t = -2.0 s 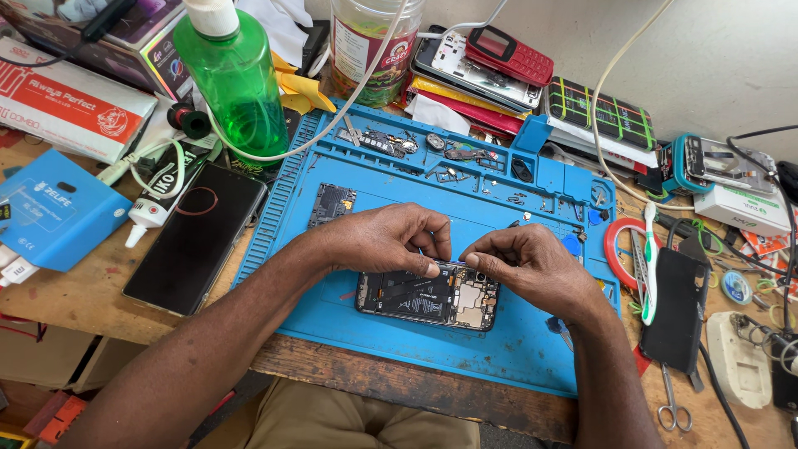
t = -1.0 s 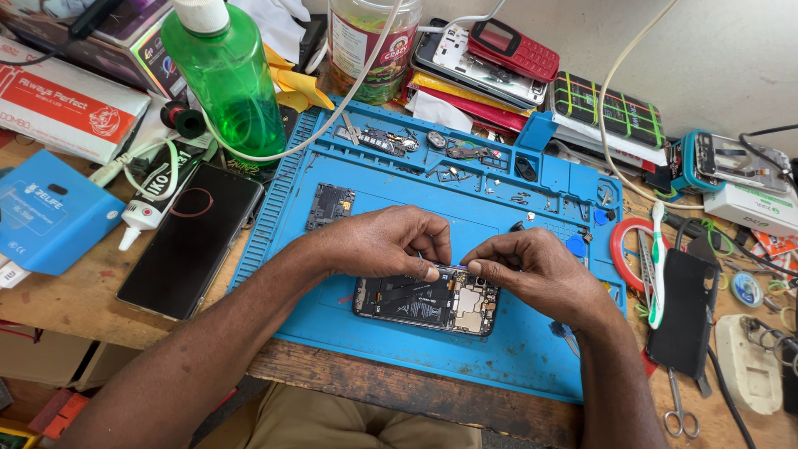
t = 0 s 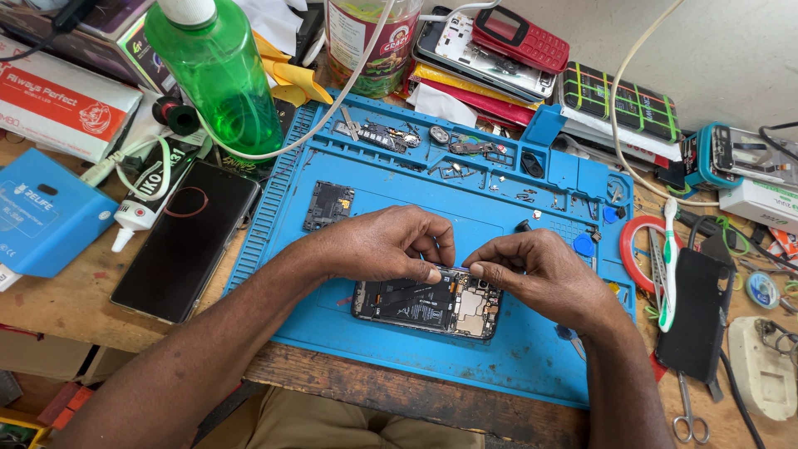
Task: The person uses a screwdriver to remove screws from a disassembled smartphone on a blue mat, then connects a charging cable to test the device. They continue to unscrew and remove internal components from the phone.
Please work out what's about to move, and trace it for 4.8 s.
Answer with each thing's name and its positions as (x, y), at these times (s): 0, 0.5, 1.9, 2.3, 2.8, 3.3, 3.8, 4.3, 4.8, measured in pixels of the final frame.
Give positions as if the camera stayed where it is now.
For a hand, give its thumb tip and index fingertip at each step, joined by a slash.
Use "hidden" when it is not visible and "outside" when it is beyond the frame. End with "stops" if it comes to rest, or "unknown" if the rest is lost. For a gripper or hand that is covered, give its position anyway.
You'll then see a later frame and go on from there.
disassembled smartphone: (426, 303) (429, 305) (429, 301) (421, 294) (425, 298) (452, 281) (450, 280) (450, 277) (437, 282)
left hand: (438, 284)/(446, 271) (438, 288)/(447, 269) (438, 282)/(449, 260) (433, 277)/(449, 259) (436, 286)/(459, 266) (439, 283)/(453, 263) (443, 277)/(452, 254) (443, 274)/(454, 248) (443, 270)/(455, 241)
right hand: (473, 273)/(467, 272) (483, 281)/(469, 266) (479, 275)/(471, 262) (500, 254)/(488, 236) (488, 280)/(478, 265) (503, 297)/(497, 268) (497, 292)/(482, 270) (508, 278)/(495, 242) (504, 265)/(493, 252)

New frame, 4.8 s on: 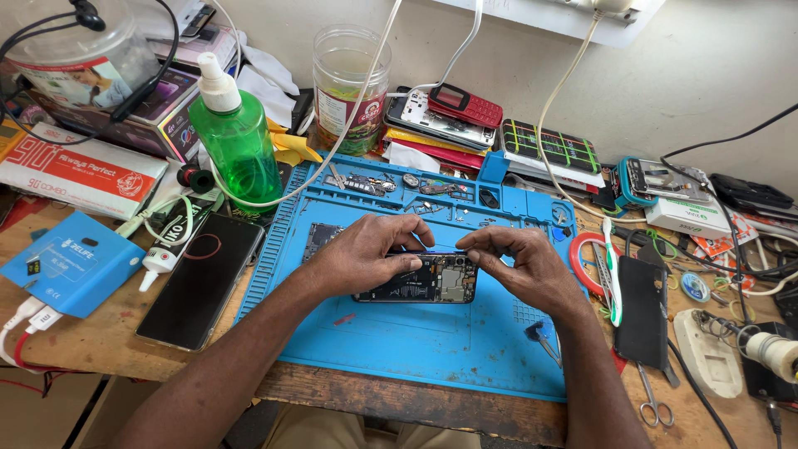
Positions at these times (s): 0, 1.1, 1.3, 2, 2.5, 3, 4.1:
disassembled smartphone: (418, 278) (429, 286) (429, 277) (434, 247) (430, 221) (438, 213) (430, 237)
left hand: (420, 265)/(428, 243) (425, 266)/(442, 249) (423, 261)/(439, 242) (420, 242)/(422, 222) (418, 225)/(411, 196) (398, 218)/(379, 176) (95, 375)/(87, 359)
right hand: (468, 258)/(459, 250) (470, 240)/(462, 216) (492, 224)/(484, 207) (450, 245)/(445, 211) (425, 257)/(443, 209) (428, 257)/(471, 178) (427, 260)/(447, 203)

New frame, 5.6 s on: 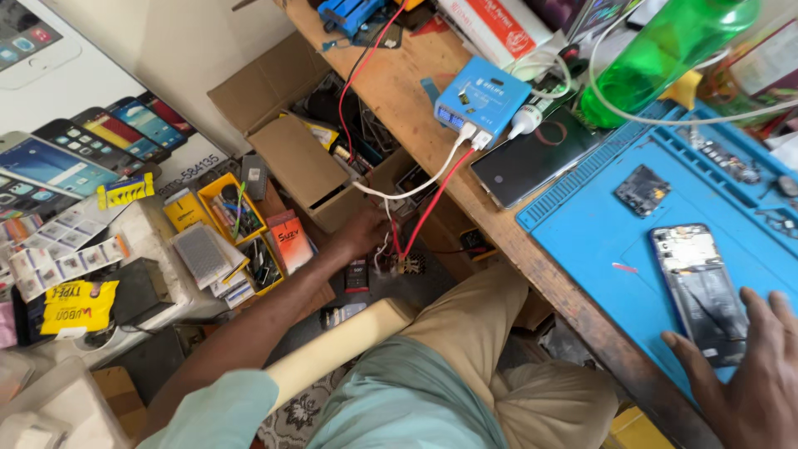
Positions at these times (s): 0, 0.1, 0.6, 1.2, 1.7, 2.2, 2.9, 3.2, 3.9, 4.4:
disassembled smartphone: (701, 293) (703, 308) (703, 308) (703, 308) (703, 308) (703, 308) (712, 333) (693, 363) (748, 334) (745, 302)
white multi-head charging cable: (397, 196) (367, 195) (381, 222) (418, 294) (431, 338) outside (499, 435) (534, 438) (516, 424) (546, 439)
red USB cable: (430, 210) (410, 240) (324, 213) (344, 211) (351, 207) (413, 202) stops
left hand: (392, 226)/(395, 222) (387, 211)/(388, 207) (355, 163)/(361, 164) (356, 179)/(363, 176) (347, 177)/(349, 173) (339, 250)/(339, 243) (668, 344)/(661, 291) (714, 329)/(727, 305) (751, 330)/(771, 317) (753, 325)/(756, 278)
right hand: (668, 336)/(745, 287) (610, 350)/(660, 297) (445, 312)/(443, 310) outside outside outside (790, 372)/outside (780, 350)/(777, 325) (790, 395)/(748, 370) (797, 437)/(776, 397)

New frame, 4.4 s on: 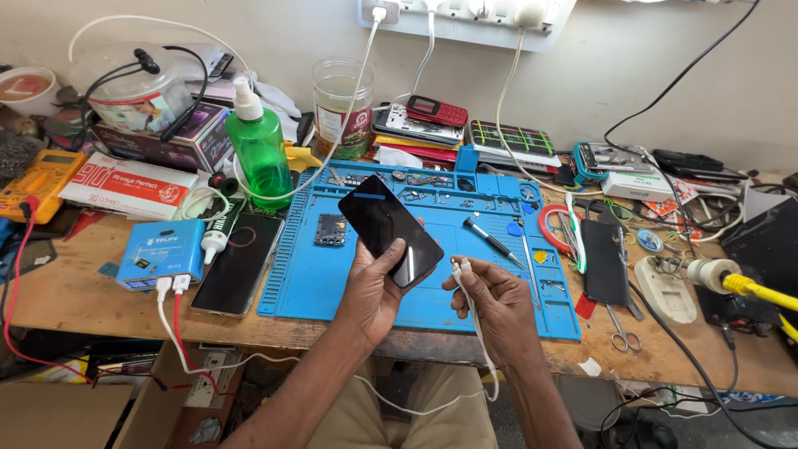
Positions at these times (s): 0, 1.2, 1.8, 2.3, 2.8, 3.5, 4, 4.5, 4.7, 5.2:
disassembled smartphone: (390, 232) (410, 236) (414, 227) (447, 224) (401, 235) (424, 239) (418, 244) (414, 254) (418, 263) (419, 268)
white multi-head charging cable: (393, 405) (418, 420) (413, 426) (413, 440) (406, 439) (410, 406) (407, 379) (399, 390) stops
left hand: (400, 241)/(392, 215) (419, 242)/(412, 217) (426, 243)/(416, 214) (421, 254)/(430, 243) (402, 251)/(417, 244) (422, 283)/(419, 277) (399, 239)/(404, 237) (400, 227)/(401, 229) (405, 236)/(407, 237) (405, 246)/(408, 243)
right hand: (465, 272)/(453, 260) (445, 281)/(442, 277) (447, 282)/(446, 278) (459, 263)/(458, 244) (428, 286)/(434, 250) (434, 293)/(433, 275) (440, 288)/(433, 275) (438, 281)/(438, 259) (432, 236)/(432, 217) (420, 244)/(426, 227)

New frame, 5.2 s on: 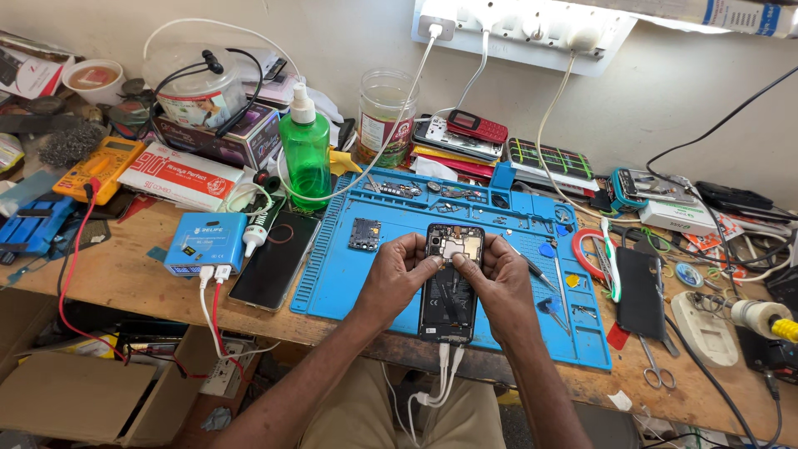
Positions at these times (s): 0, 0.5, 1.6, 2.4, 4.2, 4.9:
disassembled smartphone: (451, 283) (452, 284) (466, 263) (512, 234) (479, 241) (471, 240)
white multi-head charging cable: (416, 405) (414, 406) (396, 409) (429, 420) (414, 412) (433, 401)
left hand: (439, 260)/(441, 257) (431, 259)/(444, 257) (442, 260)/(441, 232) (405, 287)/(428, 265) (446, 292)/(447, 284) (444, 288)/(445, 286)
right hand: (454, 259)/(461, 243) (452, 258)/(461, 240) (465, 283)/(465, 248) (512, 248)/(515, 222) (506, 248)/(492, 238) (474, 290)/(472, 270)

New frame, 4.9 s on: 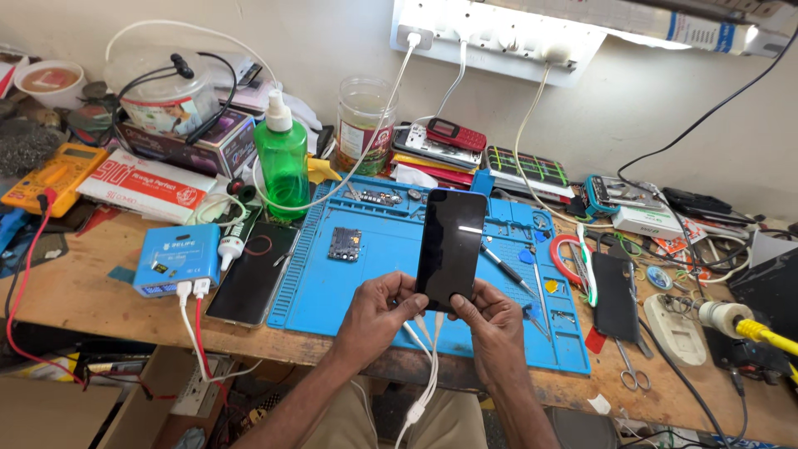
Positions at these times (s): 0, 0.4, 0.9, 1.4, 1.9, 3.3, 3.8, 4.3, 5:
disassembled smartphone: (450, 249) (447, 254) (402, 265) (364, 257) (398, 291) (423, 282) stops
white multi-head charging cable: (415, 414) (414, 410) (407, 420) (397, 433) (394, 418) stops
black and silver screwdriver: (507, 269) (507, 269) (507, 269) (507, 269) (507, 269) (500, 256) (495, 236) (471, 245) (463, 247)
left hand: (425, 298)/(425, 297) (425, 300)/(424, 296) (413, 290)/(414, 265) (379, 273)/(359, 238) (387, 320)/(397, 288) (335, 315)/(341, 303) (427, 313)/(439, 267) stops
right hand: (455, 299)/(452, 279) (451, 300)/(450, 283) (419, 341)/(434, 304) (412, 370)/(417, 390) (414, 359)/(440, 292) (502, 262)/(501, 241) (493, 237)/(498, 218) (463, 258)/(484, 218) (455, 262)/(463, 221)

